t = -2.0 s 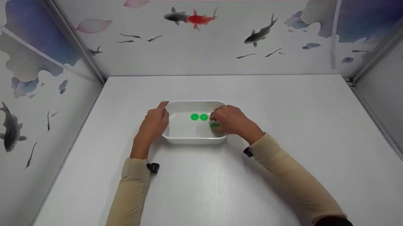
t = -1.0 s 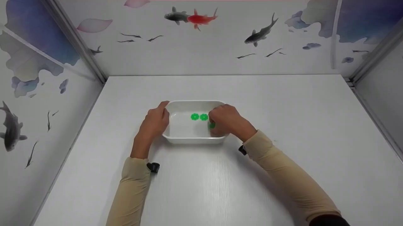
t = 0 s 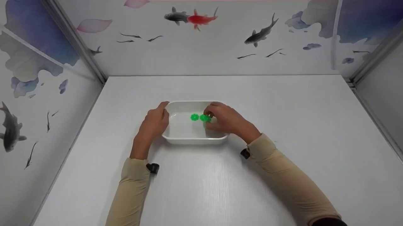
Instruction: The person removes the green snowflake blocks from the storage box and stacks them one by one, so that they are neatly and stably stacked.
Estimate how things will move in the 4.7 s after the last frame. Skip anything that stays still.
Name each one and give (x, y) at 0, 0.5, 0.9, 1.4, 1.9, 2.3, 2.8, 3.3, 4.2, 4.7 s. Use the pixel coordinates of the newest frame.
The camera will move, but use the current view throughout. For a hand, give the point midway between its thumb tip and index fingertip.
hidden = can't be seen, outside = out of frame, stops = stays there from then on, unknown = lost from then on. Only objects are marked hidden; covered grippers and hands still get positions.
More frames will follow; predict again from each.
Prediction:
green snowflake block: (208, 119) (209, 114) (215, 115) (228, 118) (240, 115) (244, 121) (244, 123) stops
right hand: (210, 121) (210, 116) (217, 117) (229, 121) (240, 119) (244, 123) stops

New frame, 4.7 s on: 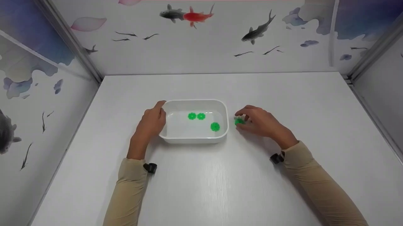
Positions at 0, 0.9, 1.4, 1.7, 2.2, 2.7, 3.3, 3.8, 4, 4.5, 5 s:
green snowflake block: (215, 127) (215, 127) (215, 127) (215, 127) (215, 127) (215, 127) (215, 125) (214, 126) (213, 126) (210, 124) (208, 118)
right hand: (240, 123) (233, 111) (222, 114) (220, 116) (216, 119) (215, 126) (219, 127) (218, 127) (217, 128) (212, 126) (210, 120)

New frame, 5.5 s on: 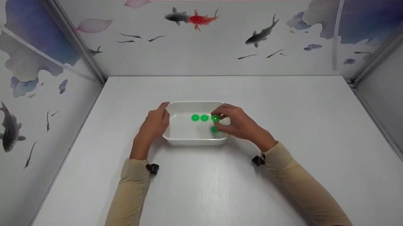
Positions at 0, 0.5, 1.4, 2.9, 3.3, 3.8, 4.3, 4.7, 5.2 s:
green snowflake block: (215, 118) (224, 120) (242, 116) (242, 123) stops
right hand: (216, 122) (225, 123) (242, 119) (243, 125) (244, 125) (243, 126) (243, 126) (242, 120) (239, 114)

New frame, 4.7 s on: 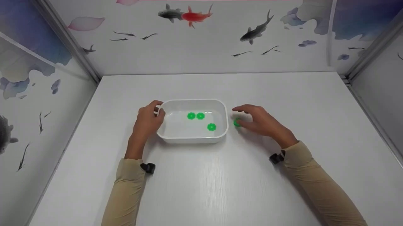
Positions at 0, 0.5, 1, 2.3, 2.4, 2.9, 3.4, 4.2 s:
right hand: (238, 117) (234, 111) (228, 110) (213, 122) (213, 123) (214, 128) stops

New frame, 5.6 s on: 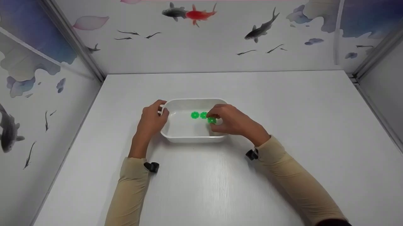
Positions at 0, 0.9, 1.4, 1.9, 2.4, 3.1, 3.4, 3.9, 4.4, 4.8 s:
green snowflake block: (212, 121) (226, 119) (240, 118) (246, 115) (245, 118) (243, 120) stops
right hand: (213, 124) (227, 123) (240, 122) (247, 119) (246, 121) stops

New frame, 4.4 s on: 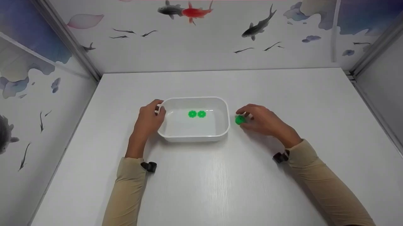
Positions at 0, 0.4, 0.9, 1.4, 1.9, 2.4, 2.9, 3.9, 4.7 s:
right hand: (241, 121) (241, 121) (242, 121) (241, 122) (241, 122) (239, 110) (227, 105) (202, 114) (203, 116)

